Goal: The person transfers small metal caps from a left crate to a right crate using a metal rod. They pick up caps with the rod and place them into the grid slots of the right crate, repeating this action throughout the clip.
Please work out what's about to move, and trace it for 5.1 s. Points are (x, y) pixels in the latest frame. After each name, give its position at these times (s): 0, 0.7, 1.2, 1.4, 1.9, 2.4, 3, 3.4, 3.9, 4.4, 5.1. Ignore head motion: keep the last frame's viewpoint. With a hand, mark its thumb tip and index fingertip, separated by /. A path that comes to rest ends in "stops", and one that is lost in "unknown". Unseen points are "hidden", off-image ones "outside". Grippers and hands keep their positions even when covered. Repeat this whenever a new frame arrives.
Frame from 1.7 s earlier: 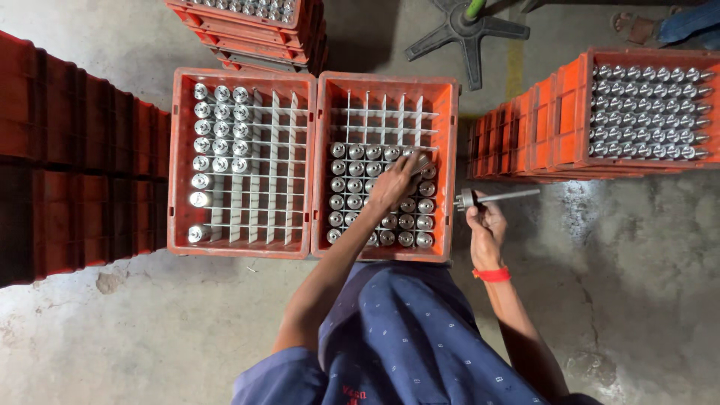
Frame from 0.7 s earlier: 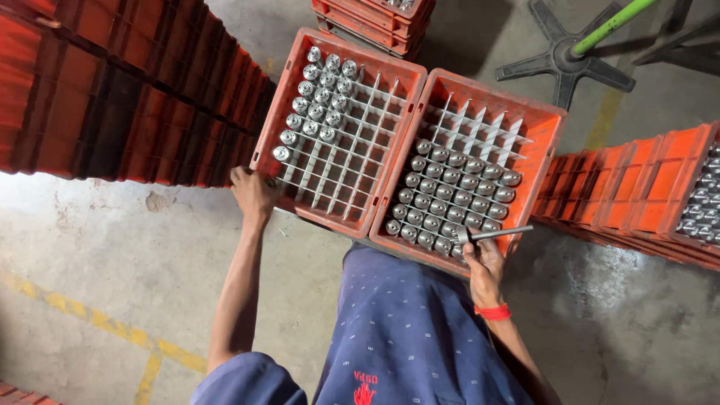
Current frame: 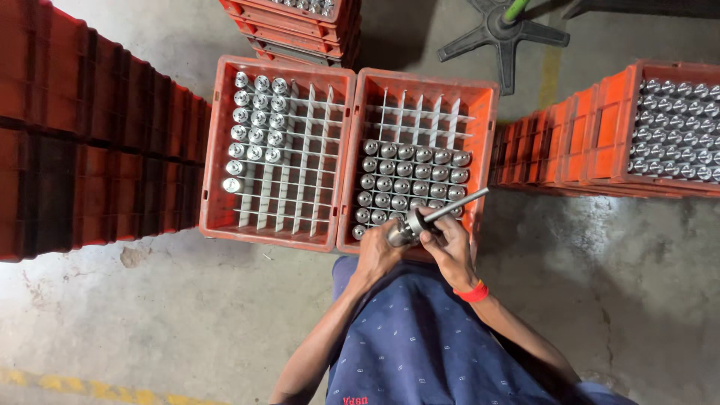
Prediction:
metal rod tool with round head: (443, 209) (470, 214) (493, 213) (488, 222) (465, 219) (435, 205) (497, 204) (484, 220) (472, 218) (438, 207) (502, 201)
shiny metal cap: (399, 234) (418, 228) (371, 131) stops
shiny metal cap: (232, 185) (232, 185) (232, 185) (232, 185) (221, 195) (392, 231) (391, 162) (392, 133) stops
shiny metal cap: (234, 168) (234, 168) (234, 168) (234, 168) (234, 168) (234, 168) (234, 168) (234, 168) (236, 169) (372, 224) (398, 162)
left hand: (406, 244)/(399, 230) (425, 244)/(418, 222) (365, 154)/(371, 131) (294, 181)/(297, 162) (240, 195)/(218, 188) (393, 238)/(390, 226) (391, 174)/(382, 150) (369, 153)/(374, 139) (255, 172)/(236, 159) (383, 228)/(377, 211) (402, 175)/(387, 142)
right hand: (421, 235)/(422, 212) (449, 225)/(449, 207) (471, 223)/(472, 211) (464, 233)/(467, 224) (443, 235)/(447, 218) (413, 229)/(414, 210) (468, 219)/(474, 199) (461, 230)/(463, 224) (452, 234)/(454, 219) (418, 228)/(421, 209) (476, 213)/(481, 195)

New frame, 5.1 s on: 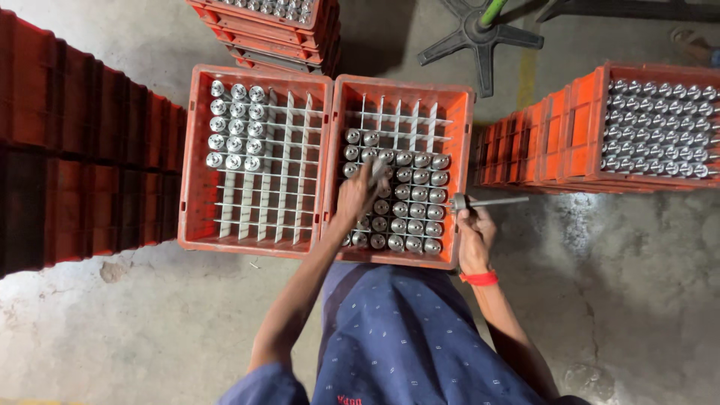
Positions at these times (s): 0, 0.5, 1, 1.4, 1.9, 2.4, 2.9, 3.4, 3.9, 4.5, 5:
metal rod tool with round head: (484, 202) (477, 221) (458, 221) (420, 211) (426, 223) (454, 216) (502, 204) (483, 228) (465, 227) (424, 218) (444, 221)
shiny metal cap: (379, 168) (388, 140) stops
shiny metal cap: (252, 163) (252, 163) (255, 168) (343, 214) (393, 246) (421, 231) (403, 142) stops
shiny metal cap: (233, 162) (233, 162) (233, 162) (233, 162) (233, 162) (233, 162) (233, 162) (233, 162) (235, 182) (385, 240) (413, 239)
left hand: (385, 180)/(369, 148) (351, 175)/(351, 162) (274, 168)/(257, 157) (360, 221)/(355, 207) (406, 263)/(399, 244) (425, 252)/(422, 234) (393, 155)/(410, 127) (275, 169)/(266, 150) (263, 182)/(243, 173) (390, 246)/(389, 230) (420, 255)/(409, 232)
right hand: (459, 215)/(463, 198) (454, 231)/(455, 222) (436, 234)/(440, 218) (400, 231)/(401, 213) (413, 248)/(409, 227) (437, 236)/(439, 214) (478, 213)/(487, 197) (462, 237)/(465, 223) (444, 241)/(447, 224) (405, 240)/(407, 218) (428, 241)/(428, 223)

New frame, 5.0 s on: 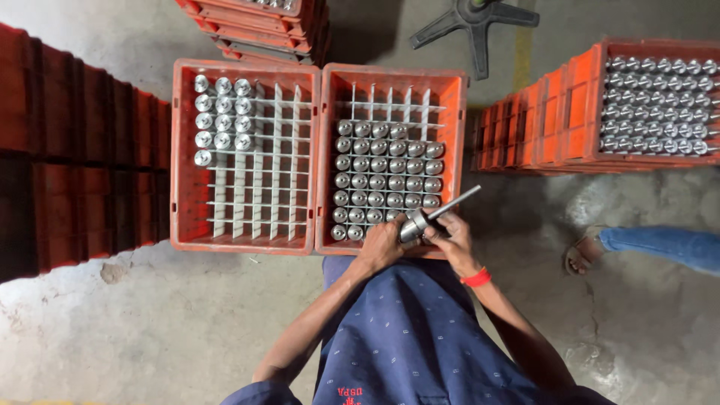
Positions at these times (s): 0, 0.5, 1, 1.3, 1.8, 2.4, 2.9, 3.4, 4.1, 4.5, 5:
metal rod tool with round head: (441, 209) (484, 200) (478, 215) (464, 209) (419, 195) (452, 205) (487, 229) (484, 225) (449, 219) (419, 204) (458, 195)
shiny metal cap: (409, 230) (413, 130) (413, 127) (413, 127) (413, 127) (413, 127) (403, 125) (420, 132) stops
shiny metal cap: (202, 159) (202, 159) (202, 159) (206, 163) (356, 218) (402, 220) (430, 129) (436, 130) stops
shiny metal cap: (242, 142) (242, 142) (242, 142) (242, 142) (242, 142) (242, 142) (242, 142) (242, 142) (251, 165) (375, 228) (376, 217)
left hand: (417, 245)/(406, 221) (398, 147)/(421, 121) (225, 144)/(211, 134) (234, 153)/(214, 147) (373, 223)/(366, 210) (416, 234)/(407, 209) (407, 134)/(426, 108) (323, 141)/(316, 127) (268, 174)/(271, 163) (389, 237)/(381, 223) (392, 227)/(381, 206)
right hand: (425, 231)/(424, 212) (465, 209)/(467, 194) (457, 224)/(458, 211) (444, 223)/(447, 208) (398, 219)/(399, 199) (431, 216)/(434, 200) (468, 232)/(474, 219) (462, 233)/(465, 218) (428, 230)/(431, 215) (400, 228)/(400, 206) (439, 210)/(439, 197)

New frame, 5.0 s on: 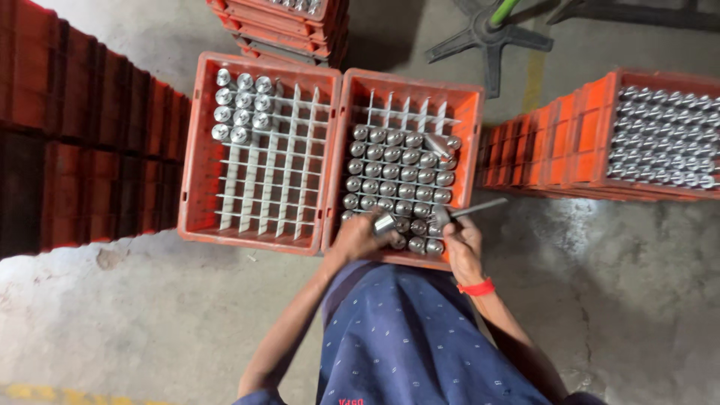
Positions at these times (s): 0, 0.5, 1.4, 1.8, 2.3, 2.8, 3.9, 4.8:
metal rod tool with round head: (464, 210) (477, 229) (476, 235) (455, 222) (430, 213) (426, 239) (472, 235) (426, 221)
shiny metal cap: (384, 224) (359, 111) stops
shiny metal cap: (238, 134) (238, 134) (238, 134) (244, 135) (355, 227) (389, 254) (364, 94) (364, 94)
shiny metal cap: (221, 132) (221, 132) (221, 132) (221, 132) (221, 132) (221, 132) (221, 132) (301, 194)
left hand: (397, 236)/(386, 215) (357, 114)/(368, 95) (297, 156)/(278, 134) (275, 133)/(251, 123) (377, 230)/(372, 219) (396, 264)/(392, 240) (321, 143)/(313, 119) (337, 190)/(324, 200)
right hand: (444, 224)/(444, 211) (457, 237)/(457, 223) (455, 243)/(455, 231) (434, 234)/(436, 215) (408, 234)/(410, 214) (408, 264)/(405, 237) (449, 248)/(455, 231) (408, 241)/(409, 219)

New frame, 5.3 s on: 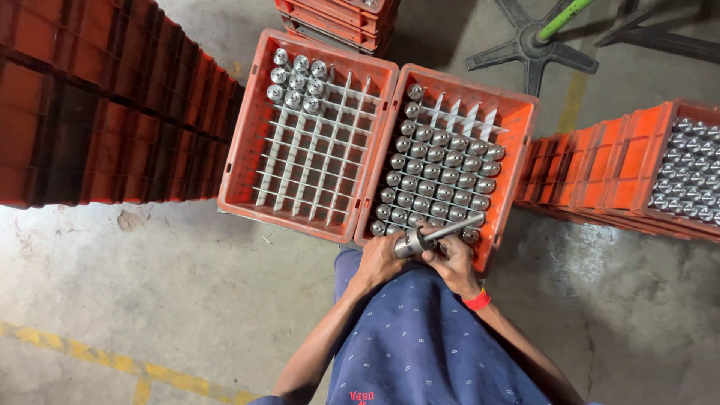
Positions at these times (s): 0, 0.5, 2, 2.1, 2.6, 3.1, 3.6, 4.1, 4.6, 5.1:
metal rod tool with round head: (440, 233) (509, 228) (460, 218) (456, 215) (452, 243) (508, 232) (501, 259) (492, 258) (468, 233) (462, 261)
shiny metal cap: (404, 245) (420, 171) (430, 118) stops
shiny metal cap: (311, 105) (311, 105) (381, 207) (394, 230) (414, 254) (434, 111) (436, 104) stops
shiny metal cap: (292, 99) (292, 99) (292, 99) (292, 99) (292, 99) (292, 99) (292, 99) (303, 106) (406, 239) (427, 274)
left hand: (409, 259)/(408, 239) (427, 182)/(415, 159) (395, 217)/(389, 206) (401, 238)/(399, 223) (423, 271)/(422, 252) (417, 116)/(421, 85) (335, 123)/(330, 96) (320, 118)/(303, 98) (415, 247)/(412, 232) (427, 285)/(424, 263)
right hand: (422, 253)/(423, 232) (480, 237)/(489, 220) (434, 240)/(441, 214) (430, 237)/(440, 211) (428, 271)/(429, 232) (475, 243)/(504, 215) (470, 268)/(498, 243) (462, 269)/(494, 241) (439, 255)/(458, 212) (439, 292)/(437, 255)

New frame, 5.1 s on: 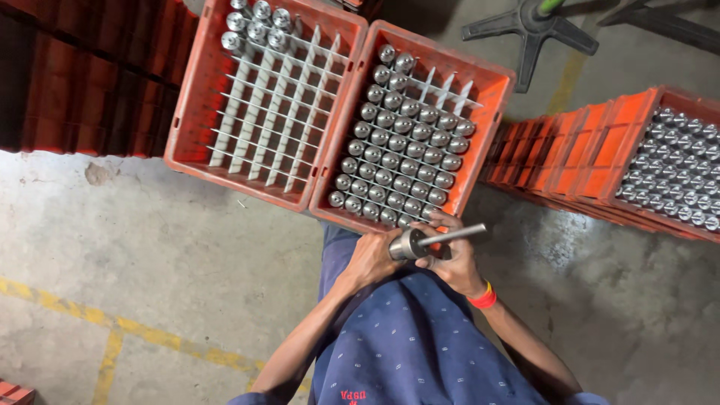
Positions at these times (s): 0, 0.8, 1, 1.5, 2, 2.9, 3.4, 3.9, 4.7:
metal rod tool with round head: (441, 237) (500, 245) (485, 251) (467, 256) (456, 228) (439, 217) (497, 210) (488, 227) (449, 218)
shiny metal cap: (399, 247) (438, 120) (442, 113) (429, 98) stops
shiny metal cap: (232, 40) (232, 40) (232, 40) (253, 71) (220, 73) (395, 222) (397, 148) (436, 85) (436, 85)
shiny metal cap: (277, 39) (277, 39) (277, 39) (277, 39) (277, 39) (277, 39) (277, 39) (277, 39) (314, 120)
left hand: (404, 259)/(404, 237) (407, 141)/(447, 122) (414, 159)/(437, 136) (267, 104)/(249, 76) (260, 113)/(254, 84) (402, 250)/(404, 225) (401, 172)/(391, 144) (367, 123)/(374, 107) (342, 137)/(336, 135)
right hand: (414, 267)/(416, 229) (464, 248)/(496, 225) (450, 255)/(479, 233) (477, 278)/(466, 241) (441, 249)/(438, 217) (413, 242)/(417, 212) (465, 217)/(475, 193) (460, 244)/(469, 218) (420, 235)/(428, 210)

